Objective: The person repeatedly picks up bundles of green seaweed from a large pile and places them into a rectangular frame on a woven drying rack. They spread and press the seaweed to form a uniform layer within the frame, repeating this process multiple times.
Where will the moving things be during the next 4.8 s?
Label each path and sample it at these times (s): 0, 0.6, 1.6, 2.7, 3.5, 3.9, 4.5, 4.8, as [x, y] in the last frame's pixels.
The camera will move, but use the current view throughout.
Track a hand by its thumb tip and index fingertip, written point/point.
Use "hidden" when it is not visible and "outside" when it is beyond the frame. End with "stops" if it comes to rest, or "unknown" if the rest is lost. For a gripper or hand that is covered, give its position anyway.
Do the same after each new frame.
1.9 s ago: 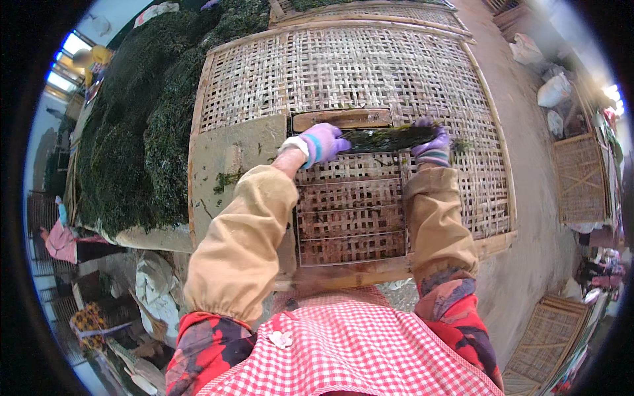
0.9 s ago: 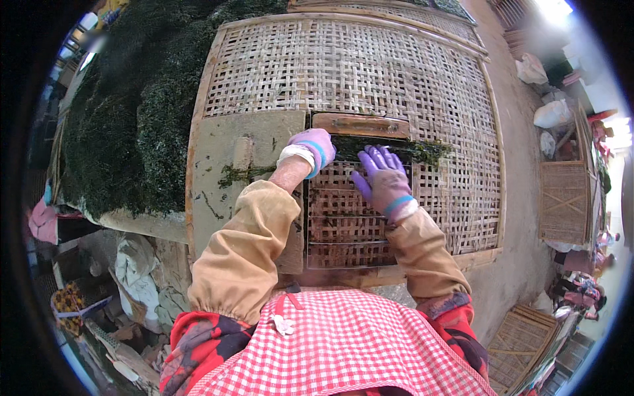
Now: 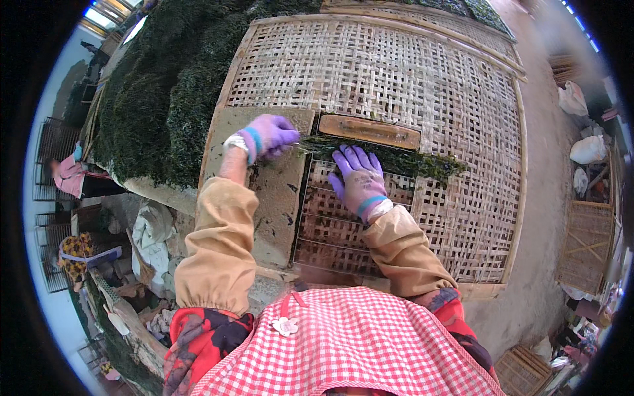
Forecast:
long bundle of green seaweed: [381, 157] [371, 156] [358, 152] [358, 152] [372, 155] [368, 153] [370, 155] [361, 153]
left hand: [294, 137]/[288, 136] [320, 169]/[328, 151] [193, 155]/[179, 148] [210, 86]/[214, 76] [341, 156]/[342, 151] [337, 165]/[350, 149] [319, 157]/[336, 133] [319, 161]/[334, 144]

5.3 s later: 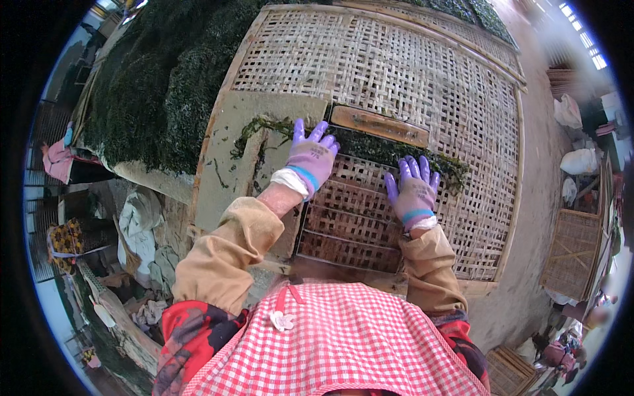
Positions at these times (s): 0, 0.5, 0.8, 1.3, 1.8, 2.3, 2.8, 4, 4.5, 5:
long bundle of green seaweed: [369, 148] [373, 148] [367, 147] [373, 148] [377, 152] [380, 150] [386, 154] [369, 150] [362, 144] [372, 146]
left hand: [329, 157]/[334, 145] [355, 167]/[361, 152] [337, 152]/[352, 135] [294, 142]/[300, 121] [307, 135]/[311, 127] [425, 179]/[429, 171] [332, 134]/[327, 124] [404, 187]/[413, 166] [409, 195]/[412, 184] [396, 183]/[392, 170]
right hand: [390, 174]/[404, 158] [382, 174]/[392, 154] [377, 168]/[383, 152] [330, 163]/[336, 144] [319, 166]/[327, 141] [321, 169]/[330, 155] [326, 166]/[331, 147] [421, 174]/[422, 164] [383, 152]/[386, 135] [404, 177]/[410, 166]

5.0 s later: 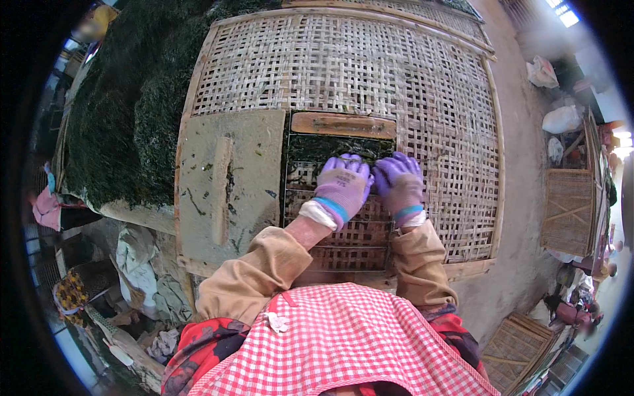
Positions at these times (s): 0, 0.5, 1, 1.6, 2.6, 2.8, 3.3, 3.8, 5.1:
long bundle of green seaweed: [337, 148] [331, 150] [350, 150] [336, 152] stops
left hand: [369, 179]/[364, 167] [369, 167]/[375, 145] [360, 175]/[361, 154] [356, 166]/[355, 141] [314, 157]/[321, 129] [274, 156]/[279, 133] [283, 170]/[295, 148] [303, 166]/[303, 155] [293, 168]/[304, 144]
right hand: [378, 171]/[382, 159] [387, 159]/[386, 148] [406, 155]/[405, 149] [389, 160]/[387, 148] [388, 162]/[393, 154] [379, 163]/[380, 155] [357, 177]/[355, 174] [327, 177]/[325, 170] [387, 148]/[386, 135]

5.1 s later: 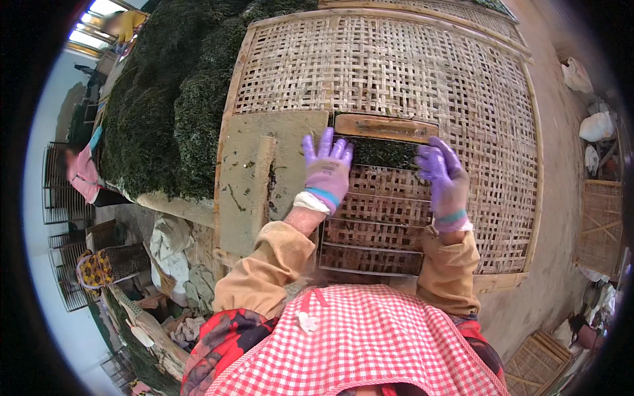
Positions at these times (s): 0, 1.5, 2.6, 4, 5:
narrow wooden press block with handle: [386, 129] [386, 129] [379, 126] [364, 149] hidden
left hand: [336, 169]/[347, 146] [309, 169]/[316, 149] [325, 156]/[329, 136] [236, 245]/[230, 231] [160, 253]/[157, 245]
right hand: [429, 154]/[428, 141] [392, 173]/[403, 179] [389, 129]/[392, 121] [396, 105]/[398, 97] [169, 159]/[164, 141]

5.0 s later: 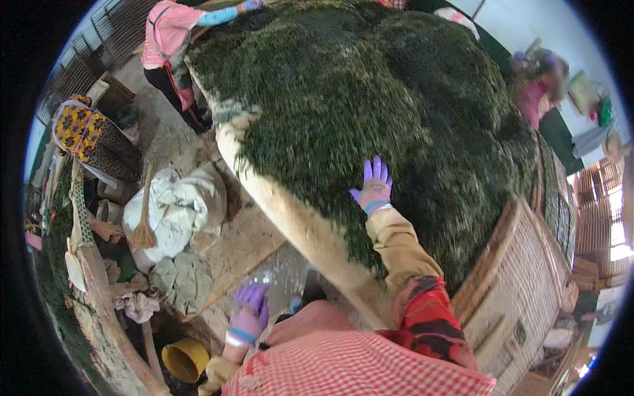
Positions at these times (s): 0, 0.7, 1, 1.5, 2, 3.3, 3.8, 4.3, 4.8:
large tangled clump of green seaweed: hidden outside [445, 6] [467, 57] [494, 58] hidden hidden hidden hidden
bunch of green seaweed strands: hidden hidden hidden hidden hidden [456, 120] [414, 112] [411, 114] [438, 90]
left hand: [264, 302]/[265, 288] [265, 226]/[272, 213] [264, 207]/[274, 195] [343, 81]/[363, 60] [356, 209]/[369, 200] [471, 49]/[488, 75] [471, 50]/[486, 80] [490, 58]/[499, 88] outside
right hand: [353, 189]/[367, 164] [358, 65]/[357, 59] [384, 108]/[386, 105] [488, 11]/[486, 16] outside [393, 202]/[374, 206] [406, 137]/[406, 111] [394, 156]/[412, 126] [348, 242]/[367, 224]

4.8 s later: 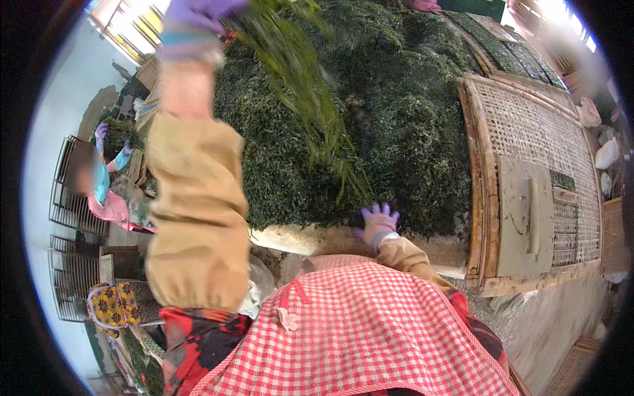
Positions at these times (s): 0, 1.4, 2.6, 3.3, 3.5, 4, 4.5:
bunch of green seaweed strands: [302, 84] [209, 186] [348, 191] [330, 137] [369, 95] [273, 35] [309, 78]
left hand: outside [181, 131]/[194, 133] [341, 174]/[351, 176] [319, 56]/[353, 71] outside outside outside
right hand: [360, 225]/[364, 201] [353, 123]/[348, 94] [371, 154]/[372, 142] [341, 148]/[329, 122] [372, 186]/[373, 173] [379, 192]/[376, 188] [331, 150]/[332, 132]

